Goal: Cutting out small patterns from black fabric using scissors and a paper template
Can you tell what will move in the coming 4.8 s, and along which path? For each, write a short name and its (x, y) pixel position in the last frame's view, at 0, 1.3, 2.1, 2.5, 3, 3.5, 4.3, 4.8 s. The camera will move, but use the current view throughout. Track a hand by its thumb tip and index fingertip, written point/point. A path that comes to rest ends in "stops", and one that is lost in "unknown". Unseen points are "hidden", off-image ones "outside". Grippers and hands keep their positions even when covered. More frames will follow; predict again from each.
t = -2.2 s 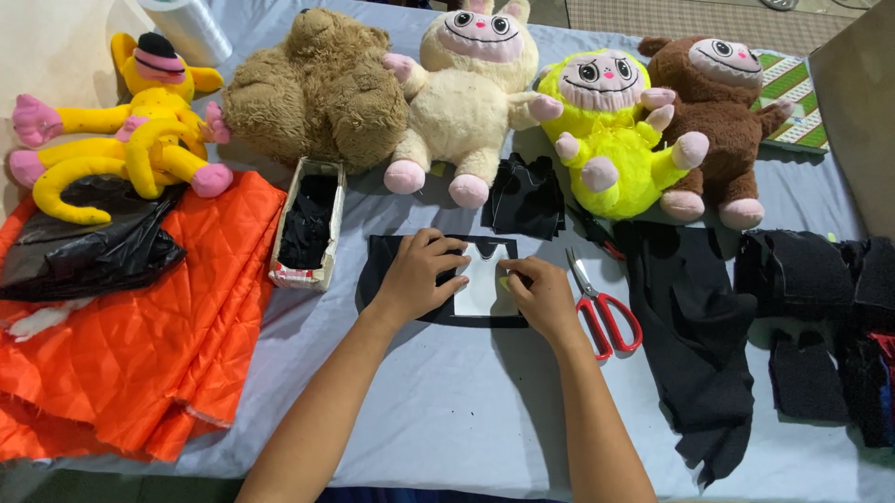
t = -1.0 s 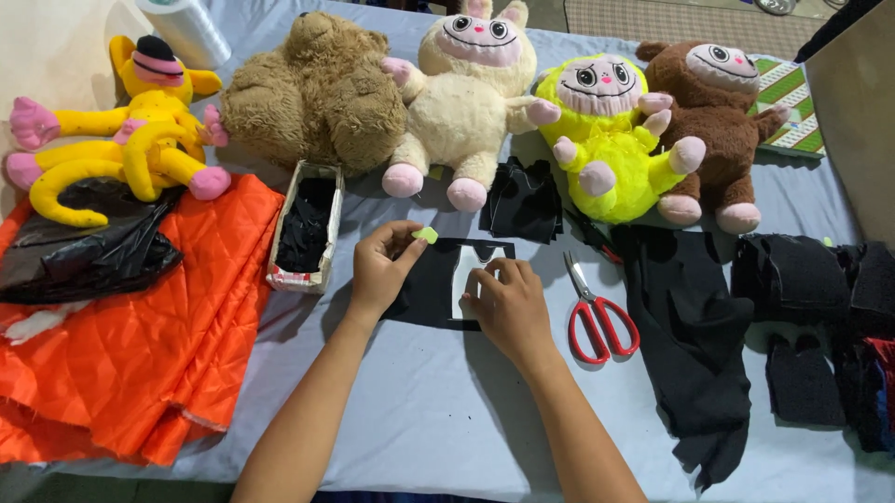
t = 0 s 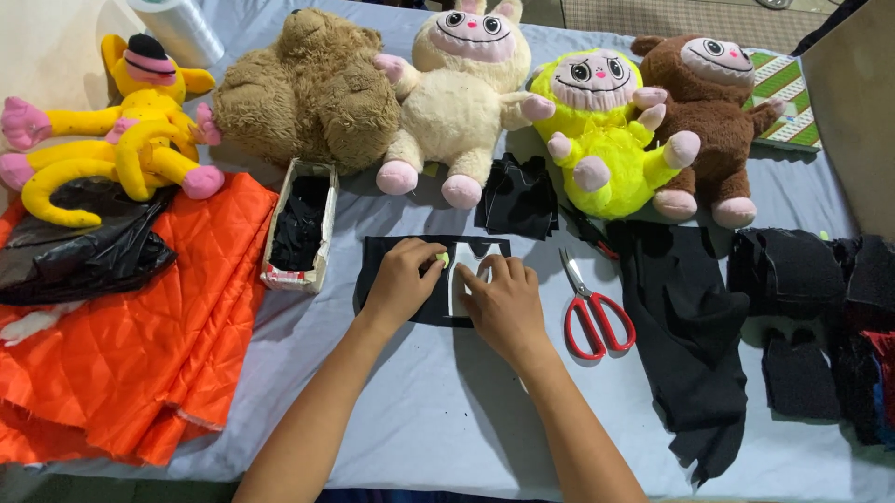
yellow-green tailor's chalk: (442, 258) (446, 273) hidden hidden hidden (429, 228) (426, 229) (453, 247)
left hand: (441, 260)/(445, 250) (440, 278)/(445, 271) (438, 317)/(442, 309) (440, 295)/(441, 289) (444, 312)/(444, 310) (417, 224)/(420, 220) (425, 232)/(425, 221) (455, 248)/(448, 243)
right hand: (466, 297)/(461, 271) (462, 297)/(455, 274) (459, 297)/(455, 275) (460, 297)/(454, 274) (462, 298)/(456, 276) (465, 299)/(463, 274) (461, 293)/(492, 242) (478, 282)/(517, 253)

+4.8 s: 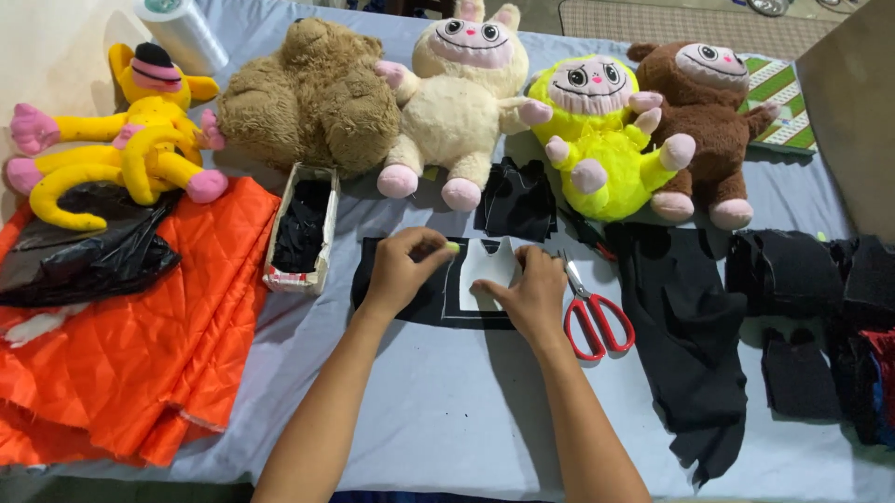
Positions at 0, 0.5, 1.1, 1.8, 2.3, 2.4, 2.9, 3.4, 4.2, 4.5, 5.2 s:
white paper template: (487, 275) (482, 256) (419, 236) (392, 233) stops
yellow-green tailor's chalk: (452, 249) (482, 254) (452, 234) (417, 210) stops
red-handled scissors: (585, 302) (585, 302) (585, 302) (585, 302) (579, 311) (572, 315) (530, 287) (528, 292) stops
left hand: (455, 250)/(447, 245) (468, 264)/(464, 261) (415, 222)/(394, 216) (447, 272)/(432, 246) (474, 254)/(464, 243) (479, 256)/(468, 256) (463, 278)/(459, 237) (449, 266)/(474, 258) (449, 256)/(471, 264) (470, 262)/(481, 255) (466, 261)/(466, 228)
right hand: (478, 284)/(516, 255) (490, 259)/(494, 254) (484, 261)/(491, 255) (537, 250)/(538, 253) (552, 280)/(567, 286) (542, 282)/(557, 287) (520, 261)/(528, 261) (520, 279)/(539, 274) (513, 264)/(526, 269) (515, 271)/(529, 276) (524, 299)/(505, 274)

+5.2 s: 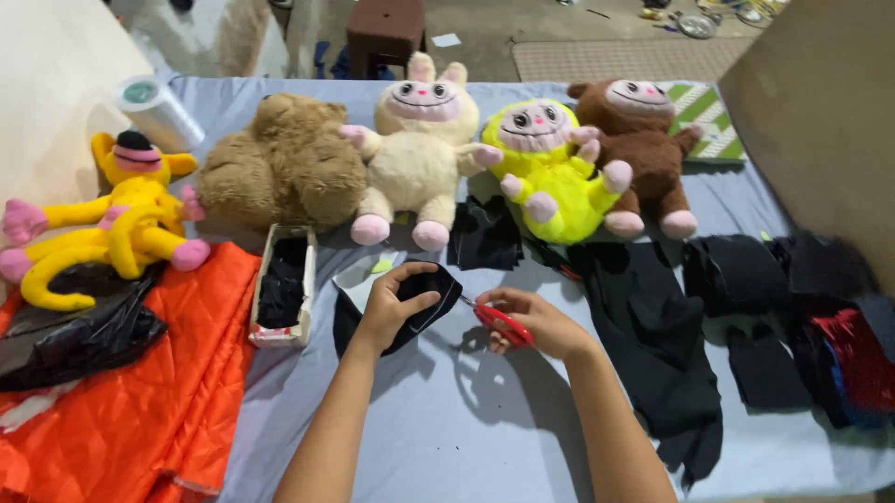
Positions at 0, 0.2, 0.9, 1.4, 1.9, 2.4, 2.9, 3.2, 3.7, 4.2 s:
white paper template: (364, 281) (364, 281) (364, 281) (368, 263) (361, 261) stops
folded black fabric piece: (406, 307) (404, 306) (417, 328) (432, 334) (444, 335) (438, 347) (436, 327) (435, 329) (425, 327) (396, 317)
red-handled scissors: (491, 317) (482, 301) (493, 302) (514, 299) (529, 291) (514, 295) (513, 295) (512, 292) (508, 292) (467, 333)
left hand: (440, 297)/(437, 265) (425, 296)/(419, 261) (465, 330)/(472, 296) (413, 296)/(412, 286) (455, 331)/(436, 314) (453, 310)/(446, 282) (437, 298)/(437, 257) (430, 292)/(440, 271) (426, 294)/(442, 288) (397, 279)/(389, 245)
right hand: (496, 326)/(477, 305) (481, 319)/(469, 291) (464, 320)/(476, 295) (501, 321)/(497, 293) (507, 309)/(510, 281) (485, 306)/(494, 280) (483, 308)/(493, 280) (484, 305)/(493, 279) (482, 301)/(488, 280) (463, 334)/(442, 344)

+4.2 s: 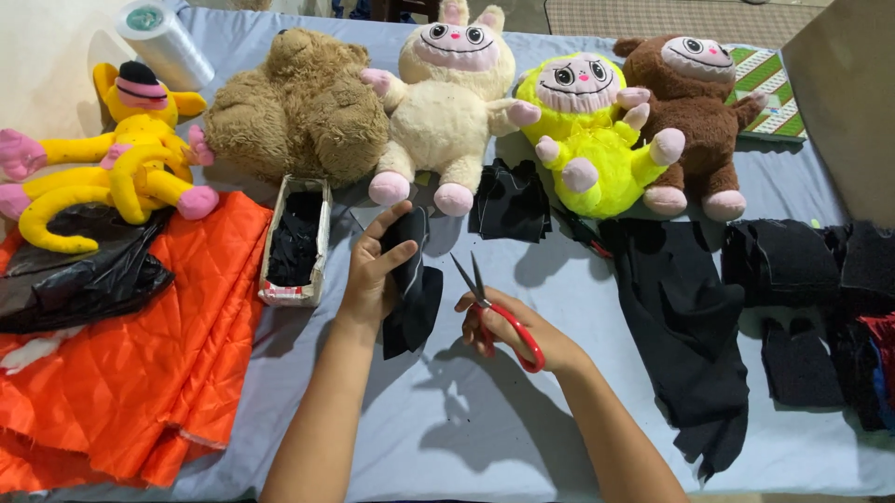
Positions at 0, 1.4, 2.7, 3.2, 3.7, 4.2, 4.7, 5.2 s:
folded black fabric piece: (411, 285) (437, 290) (424, 281) (425, 280) (423, 281) (420, 278) (421, 279) (428, 282)
red-handled scissors: (491, 309) (508, 250) (466, 291) (472, 286) (475, 286) (474, 288) (475, 289) (482, 287)
left hand: (414, 245)/(408, 207) (465, 256)/(459, 209) (438, 235)/(422, 200) (442, 245)/(428, 203) (438, 242)/(420, 197) (437, 241)/(415, 196) (441, 245)/(421, 197) (456, 261)/(440, 201)
right hand: (485, 309)/(460, 317) (476, 250)/(488, 238) (452, 295)/(438, 291) (456, 286)/(444, 288) (455, 287)/(448, 285) (455, 290)/(447, 288) (461, 289)/(446, 296) (465, 285)/(451, 293)

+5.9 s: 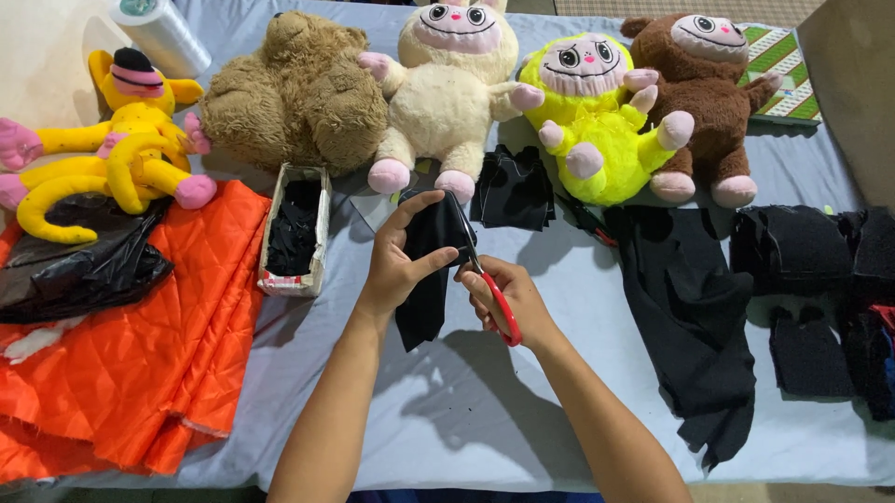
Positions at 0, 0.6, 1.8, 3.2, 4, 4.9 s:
folded black fabric piece: (427, 272) (427, 273) (454, 282) (424, 282) stops
red-handled scissors: (482, 275) (483, 276) (529, 247) (479, 284) stops
left hand: (456, 250)/(436, 189) (455, 249)/(435, 188) (490, 292)/(490, 224) (451, 262)/(450, 214) (452, 262)/(449, 211) (451, 262)/(446, 204)
right hand: (464, 274)/(456, 283) (464, 276)/(458, 285) (484, 256)/(503, 240) (463, 288)/(457, 297) (460, 289)/(456, 292) (464, 290)/(463, 298)

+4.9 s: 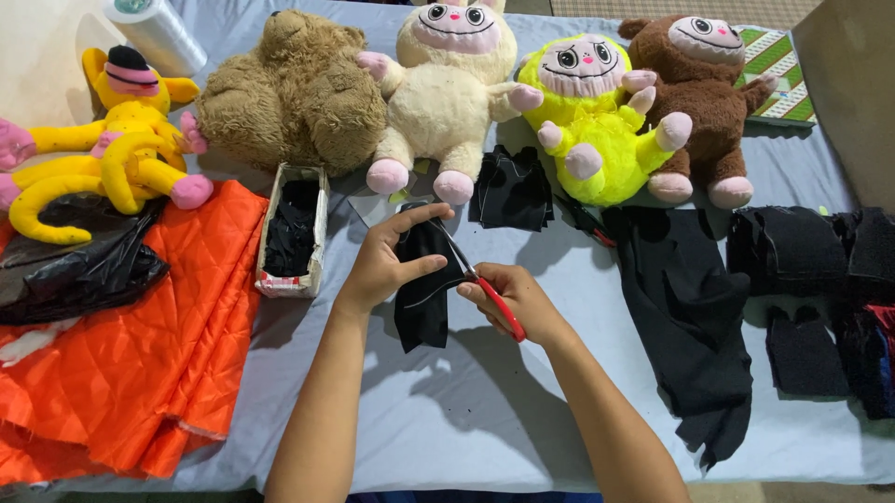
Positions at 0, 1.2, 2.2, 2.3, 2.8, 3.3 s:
folded black fabric piece: (424, 282) (453, 293) (415, 281) (416, 284) stops
red-handled scissors: (480, 281) (526, 246) (478, 290) stops
left hand: (452, 263)/(447, 205) (453, 246)/(477, 248) (427, 246)/(422, 203) (436, 257)/(433, 208) (446, 269)/(448, 221) (446, 267)/(448, 219)
right hand: (464, 290)/(463, 299) (485, 254)/(502, 237) (468, 297)/(466, 309) (463, 298)/(466, 311) (462, 293)/(464, 306) (460, 294)/(462, 302)

